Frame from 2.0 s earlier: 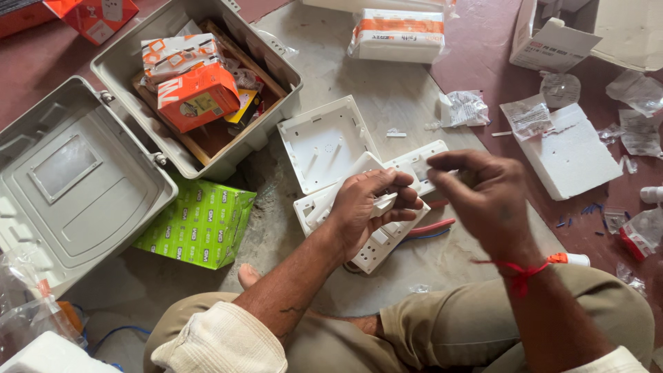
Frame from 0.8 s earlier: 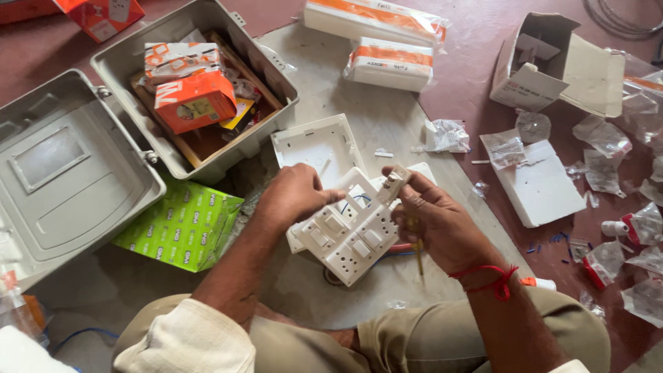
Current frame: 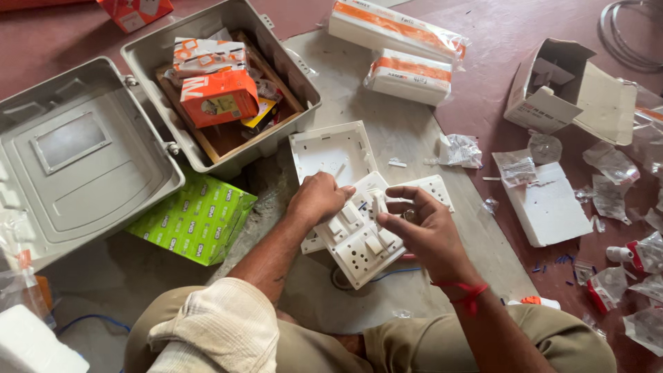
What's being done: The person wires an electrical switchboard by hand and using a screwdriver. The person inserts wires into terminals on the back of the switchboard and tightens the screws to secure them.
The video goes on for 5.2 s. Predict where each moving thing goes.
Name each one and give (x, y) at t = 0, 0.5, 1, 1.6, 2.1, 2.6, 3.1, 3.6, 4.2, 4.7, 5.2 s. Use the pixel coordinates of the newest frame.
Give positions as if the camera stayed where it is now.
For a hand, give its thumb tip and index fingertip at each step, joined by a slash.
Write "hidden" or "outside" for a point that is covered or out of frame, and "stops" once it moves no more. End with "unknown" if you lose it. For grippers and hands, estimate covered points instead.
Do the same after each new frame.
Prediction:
white switchboard panel with blue wires: (358, 230) (359, 236) (359, 235) (359, 235) (358, 235) (357, 231) (357, 244) (362, 247) stops
small white switch module: (379, 204) (358, 209) (360, 208) (364, 211) (362, 213) (363, 207) (369, 229) stops
left hand: (354, 190)/(335, 200) (355, 192)/(335, 198) (350, 188)/(337, 196) (368, 200)/(336, 213) (370, 197)/(339, 189) (371, 194)/(345, 174) (360, 184)/(372, 173) (372, 199)/(389, 189) (382, 207)/(390, 197) stops
right hand: (384, 216)/(383, 197) (363, 214)/(372, 201) (365, 218)/(381, 209) (372, 218)/(388, 203) (396, 225)/(397, 243) (400, 214)/(408, 235) (394, 226)/(409, 228) (393, 209)/(392, 191) (390, 216)/(391, 203) (390, 218)/(387, 204) (394, 212)/(393, 203)

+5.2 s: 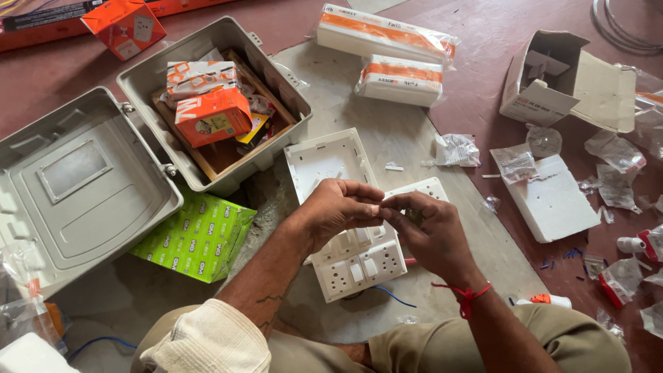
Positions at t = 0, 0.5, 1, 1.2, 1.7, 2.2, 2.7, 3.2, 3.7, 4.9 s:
left hand: (375, 208)/(381, 199) (379, 206)/(383, 200) (388, 195)/(388, 208) (387, 196)/(385, 206) (387, 196)/(385, 206) (388, 191)/(387, 202) (388, 187)/(387, 204) (388, 193)/(382, 198) (383, 184)/(382, 195) (365, 172)/(368, 194)
right hand: (386, 214)/(385, 206) (385, 219)/(388, 202) (394, 204)/(396, 195) (398, 203)/(394, 194) (401, 198)/(393, 189) (393, 198)/(388, 192) (391, 198)/(385, 191) (395, 199)/(390, 190) (393, 199)/(391, 192) (431, 196)/(433, 192)

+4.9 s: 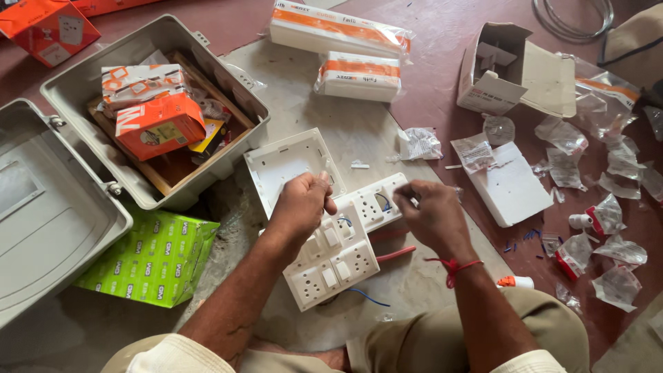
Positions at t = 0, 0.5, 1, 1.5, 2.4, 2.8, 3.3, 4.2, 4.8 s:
white switchboard panel with blue wires: (325, 256) (325, 256) (325, 256) (325, 256) (325, 255) (322, 244) stops
left hand: (325, 175)/(331, 197) (339, 191)/(340, 206) (348, 190)/(344, 208) (341, 202)/(340, 219) (326, 258)/(316, 231) (333, 248)/(327, 224) (335, 236)/(333, 219) (305, 190)/(314, 179) (341, 210)/(334, 168)
right hand: (394, 194)/(396, 190) (432, 211)/(437, 208) (372, 209)/(375, 195) (347, 215)/(351, 206) (335, 231)/(335, 223) (343, 230)/(341, 220) (344, 220)/(351, 215) (343, 211)/(354, 197) (375, 206)/(379, 201)

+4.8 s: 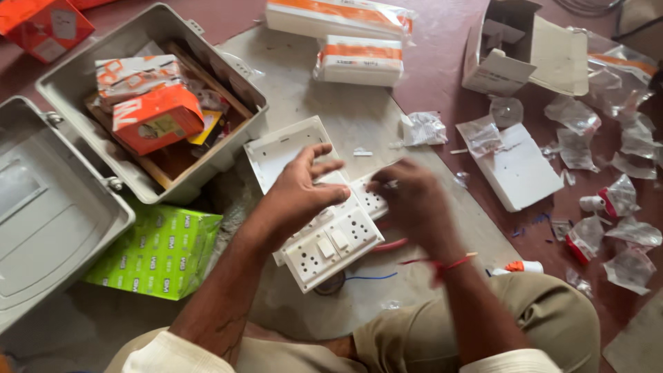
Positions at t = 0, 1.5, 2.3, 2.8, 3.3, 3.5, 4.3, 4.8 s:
white switchboard panel with blue wires: (323, 226) (343, 211) (342, 180) (343, 174) (321, 168) (328, 189) (340, 190) (344, 178)
small white switch module: hidden hidden (387, 185) (385, 178) (341, 171) (344, 176) (361, 194) (371, 185)
left hand: (340, 193)/(331, 152) (347, 262)/(300, 179) (296, 203)/(376, 186) (285, 186)/(375, 179) (259, 164)/(337, 149) (281, 162)/(352, 163) (287, 159)/(368, 170) (293, 161)/(363, 163)
right hand: (375, 189)/(378, 183) (426, 209)/(440, 209) (402, 176)/(415, 162) (402, 176)/(409, 164) (379, 241)/(367, 222) (373, 255)/(367, 243) (392, 264)/(390, 253) (386, 266)/(385, 256)

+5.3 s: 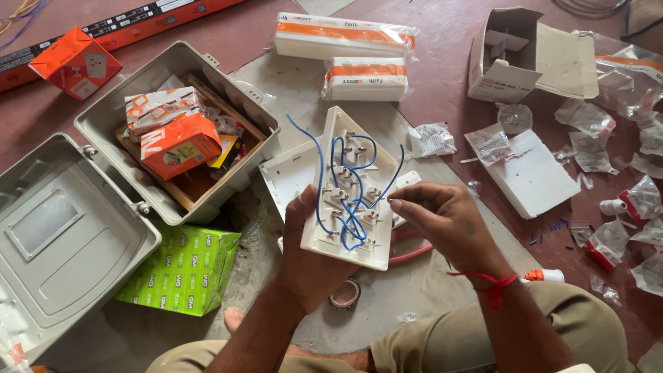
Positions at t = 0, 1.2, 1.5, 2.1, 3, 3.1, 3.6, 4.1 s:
white switchboard panel with blue wires: (350, 190) (345, 188) (347, 185) (339, 182) stops
small white switch module: (372, 194) (365, 192) (366, 189) (360, 186) (359, 189) (363, 188) (359, 182) (358, 182)
left hand: (304, 187)/(360, 185) (305, 189)/(362, 190) (301, 192)/(357, 188) (297, 194)/(348, 188) (296, 195)/(345, 194) (297, 195)/(346, 196) (288, 195)/(342, 185) (291, 195)/(345, 188)
right hand: (396, 208)/(387, 203) (388, 207)/(379, 199) (391, 208)/(385, 195) (381, 214)/(381, 206) (364, 215)/(373, 191) (365, 215)/(374, 197) stops

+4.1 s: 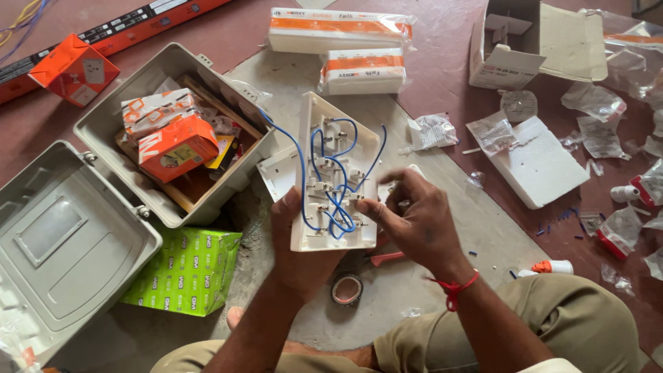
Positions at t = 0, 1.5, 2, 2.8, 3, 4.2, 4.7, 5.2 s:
white switchboard panel with blue wires: (336, 175) (356, 197) (347, 224) (337, 227) stops
thin yellowish screwdriver: hidden (526, 222) (519, 221) (393, 248) hidden hidden hidden hidden
left hand: (287, 192)/(342, 183) (366, 225)/(332, 175) (357, 279)/(331, 177) (368, 206)/(371, 208) (364, 200)/(368, 208) (355, 200)/(364, 218) (344, 197)/(348, 210) (328, 207)/(332, 210)
right hand: (362, 206)/(374, 192) (448, 227)/(446, 226) (445, 227)/(441, 226) (378, 202)/(372, 199) (386, 200)/(378, 193) (370, 210)/(365, 206) (382, 200)/(380, 195) (390, 196)/(389, 194)

